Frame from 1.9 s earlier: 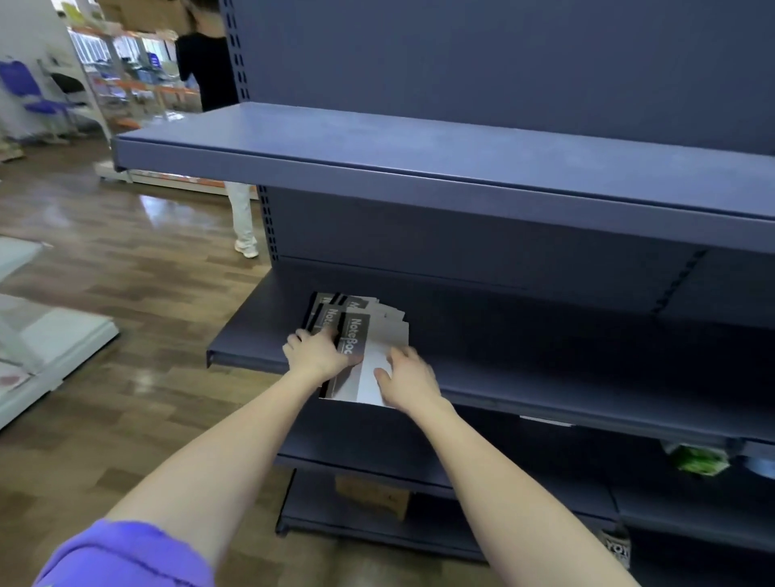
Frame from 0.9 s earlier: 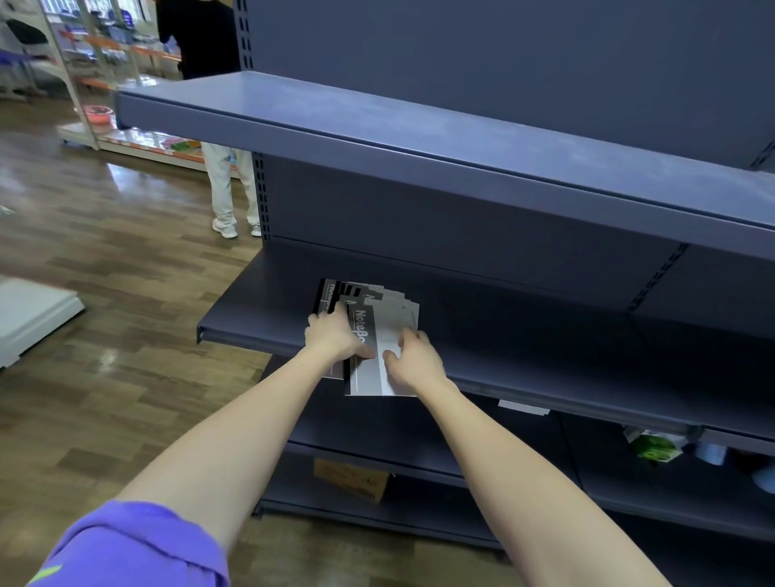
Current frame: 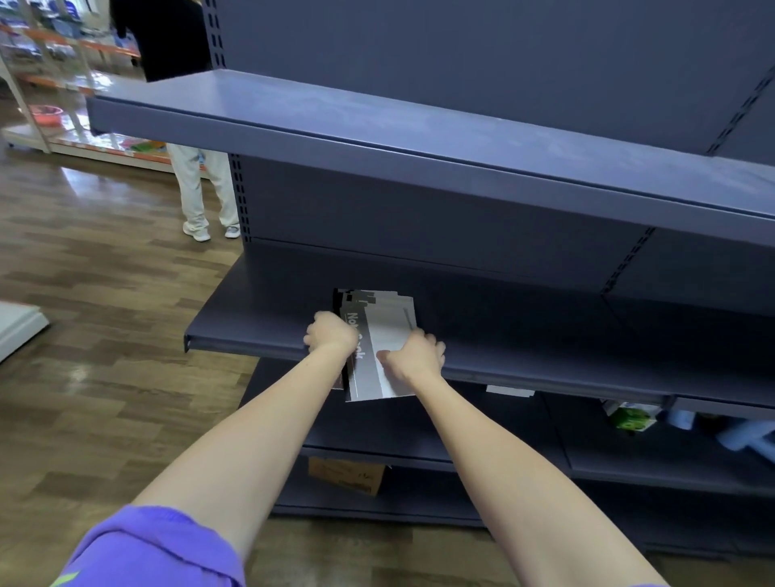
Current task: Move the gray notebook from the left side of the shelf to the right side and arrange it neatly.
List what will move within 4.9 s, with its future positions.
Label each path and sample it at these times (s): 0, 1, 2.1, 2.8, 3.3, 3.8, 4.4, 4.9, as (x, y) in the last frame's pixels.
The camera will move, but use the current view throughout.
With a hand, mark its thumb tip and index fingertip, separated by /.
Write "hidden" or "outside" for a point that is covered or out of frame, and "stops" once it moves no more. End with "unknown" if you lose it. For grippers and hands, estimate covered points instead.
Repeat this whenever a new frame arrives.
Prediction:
stack of gray notebooks: (375, 343) (500, 380) outside outside outside outside outside outside
left hand: (349, 337)/(327, 328) (480, 358)/(450, 353) outside outside outside outside outside outside
right hand: (383, 351)/(413, 340) (528, 387)/(542, 397) outside outside outside outside outside outside

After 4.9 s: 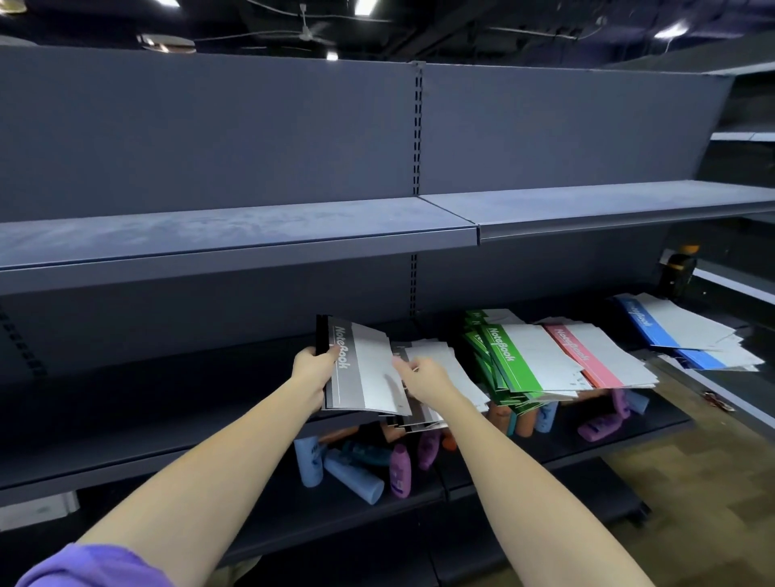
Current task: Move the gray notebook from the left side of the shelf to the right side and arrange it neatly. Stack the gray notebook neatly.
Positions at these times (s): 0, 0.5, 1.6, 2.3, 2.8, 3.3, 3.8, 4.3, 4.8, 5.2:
stack of gray notebooks: (362, 367) (367, 366) (352, 363) (377, 362) (363, 356) (357, 360) (385, 358) (425, 379) (428, 380) (425, 375)
left hand: (338, 342)/(319, 349) (338, 348)/(318, 351) (342, 351)/(309, 352) (351, 347)/(320, 351) (340, 348)/(311, 348) (346, 353)/(314, 349) (367, 356)/(337, 354) (380, 371)/(375, 357) (401, 369)/(376, 358) (408, 371)/(379, 349)
right hand: (395, 362)/(405, 378) (431, 375)/(437, 370) (436, 380)/(448, 370) (404, 368)/(420, 363) (449, 373)/(444, 374) (457, 382)/(462, 375) (436, 352)/(430, 375) (462, 380)/(465, 376) (439, 368)/(459, 352) (434, 364)/(454, 353)

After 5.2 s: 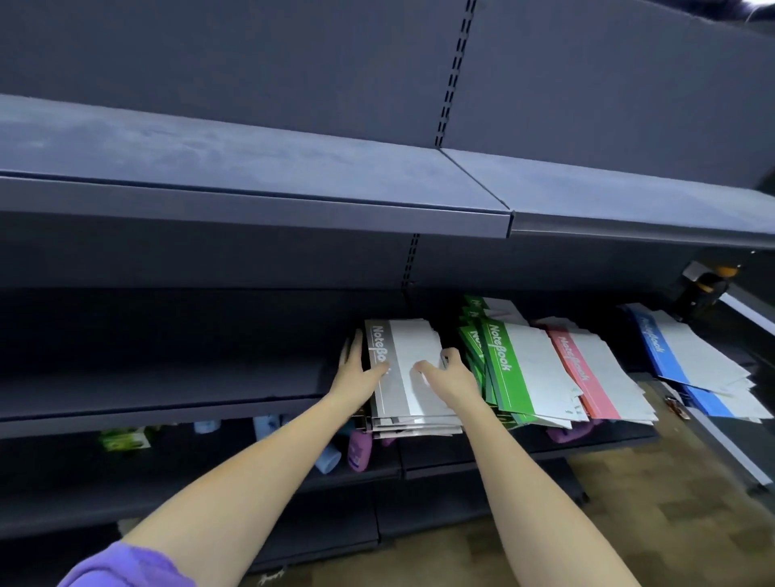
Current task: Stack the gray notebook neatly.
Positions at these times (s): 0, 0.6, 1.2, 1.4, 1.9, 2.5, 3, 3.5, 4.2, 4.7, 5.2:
stack of gray notebooks: (406, 370) (406, 360) (410, 358) (411, 359) (412, 360) (409, 362) (376, 362) (380, 358) (349, 358) (351, 357) (336, 357)
left hand: (388, 364)/(358, 329) (387, 347)/(359, 323) (388, 353)/(376, 333) (388, 353)/(377, 332) (388, 354)/(376, 333) (386, 355)/(377, 332) (348, 357)/(335, 336) (359, 346)/(345, 329) (339, 345)/(310, 333) (344, 341)/(316, 328) (325, 341)/(293, 331)
right hand: (419, 361)/(443, 350) (417, 352)/(439, 346) (407, 358)/(415, 335) (413, 362)/(416, 339) (419, 367)/(418, 341) (413, 367)/(435, 331) (375, 368)/(400, 331) (384, 362)/(404, 327) (351, 361)/(373, 326) (374, 353)/(396, 351) (347, 360)/(375, 340)

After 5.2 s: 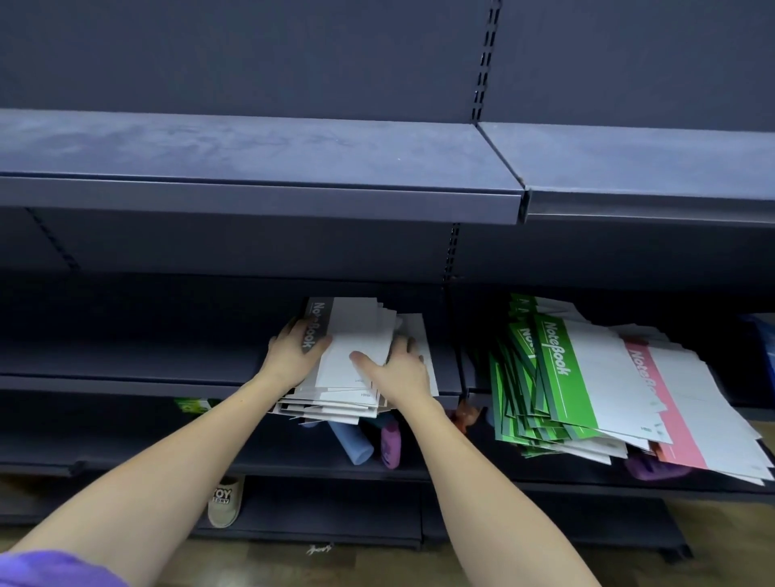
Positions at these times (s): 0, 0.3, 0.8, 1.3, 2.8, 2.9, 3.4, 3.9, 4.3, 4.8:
stack of gray notebooks: (348, 351) (364, 351) (384, 354) (386, 354) (380, 357) (380, 354) (379, 352) stops
left hand: (332, 334)/(313, 321) (353, 333)/(316, 314) (372, 339)/(343, 321) (370, 333)/(341, 315) (369, 427)/(363, 342) (366, 419)/(364, 339) (335, 400)/(356, 338) (359, 418)/(356, 336) (367, 418)/(354, 335) (367, 401)/(343, 360)
right hand: (354, 356)/(395, 336) (373, 351)/(402, 342) (388, 352)/(408, 336) (398, 356)/(414, 337) (391, 425)/(399, 341) (396, 417)/(399, 341) (381, 409)/(397, 341) (379, 424)/(394, 338) (371, 410)/(401, 336) (373, 415)/(404, 361)

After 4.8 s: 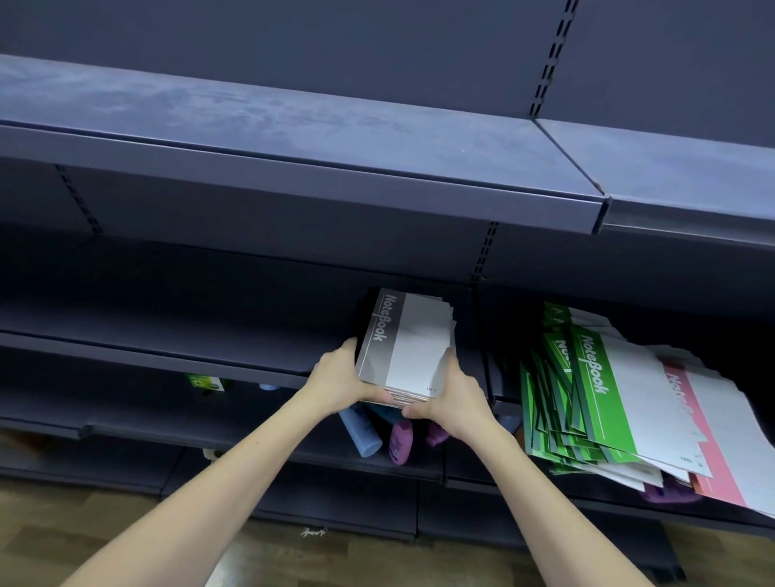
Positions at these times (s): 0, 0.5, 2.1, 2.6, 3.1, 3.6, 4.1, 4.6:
stack of gray notebooks: (406, 345) (409, 343) (411, 343) (413, 347) (417, 350) (413, 349) (412, 351) (423, 348)
left hand: (395, 400)/(371, 353) (398, 362)/(357, 325) (391, 279)/(392, 254) (373, 265)/(376, 248) (396, 268)/(401, 256) (372, 279)/(377, 264) (374, 305)/(386, 288) (396, 323)/(406, 302)
right hand: (401, 415)/(434, 361) (414, 373)/(440, 370) (457, 287)/(451, 274) unknown

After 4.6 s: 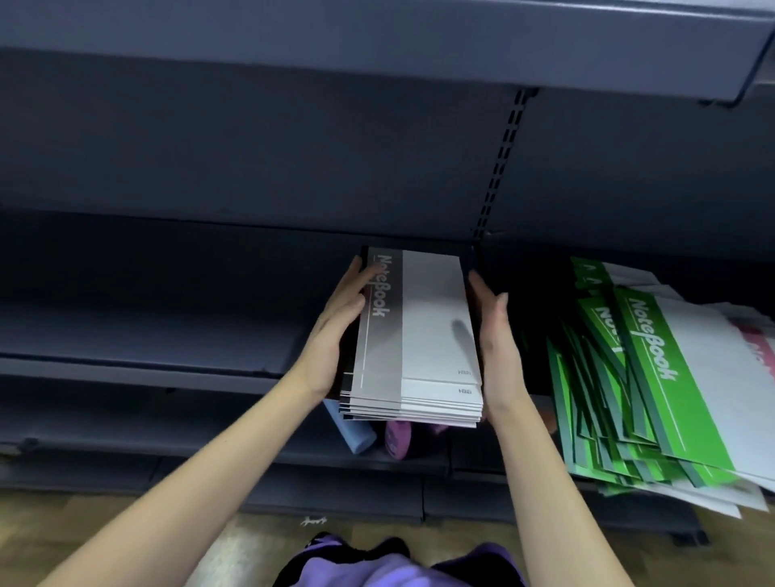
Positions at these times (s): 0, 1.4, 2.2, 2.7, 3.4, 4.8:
stack of gray notebooks: (413, 330) (398, 318) (415, 330) (411, 324) (410, 324) (410, 308)
left hand: (371, 299)/(387, 268) (423, 354)/(414, 323) (383, 354)/(373, 309) (376, 340)/(386, 336) (371, 343)/(384, 331) (348, 329)/(345, 291)
right hand: (493, 295)/(467, 273) (415, 285)/(428, 255) (455, 285)/(469, 266) (435, 258)/(428, 252) (453, 354)/(452, 324) (469, 331)/(471, 306)

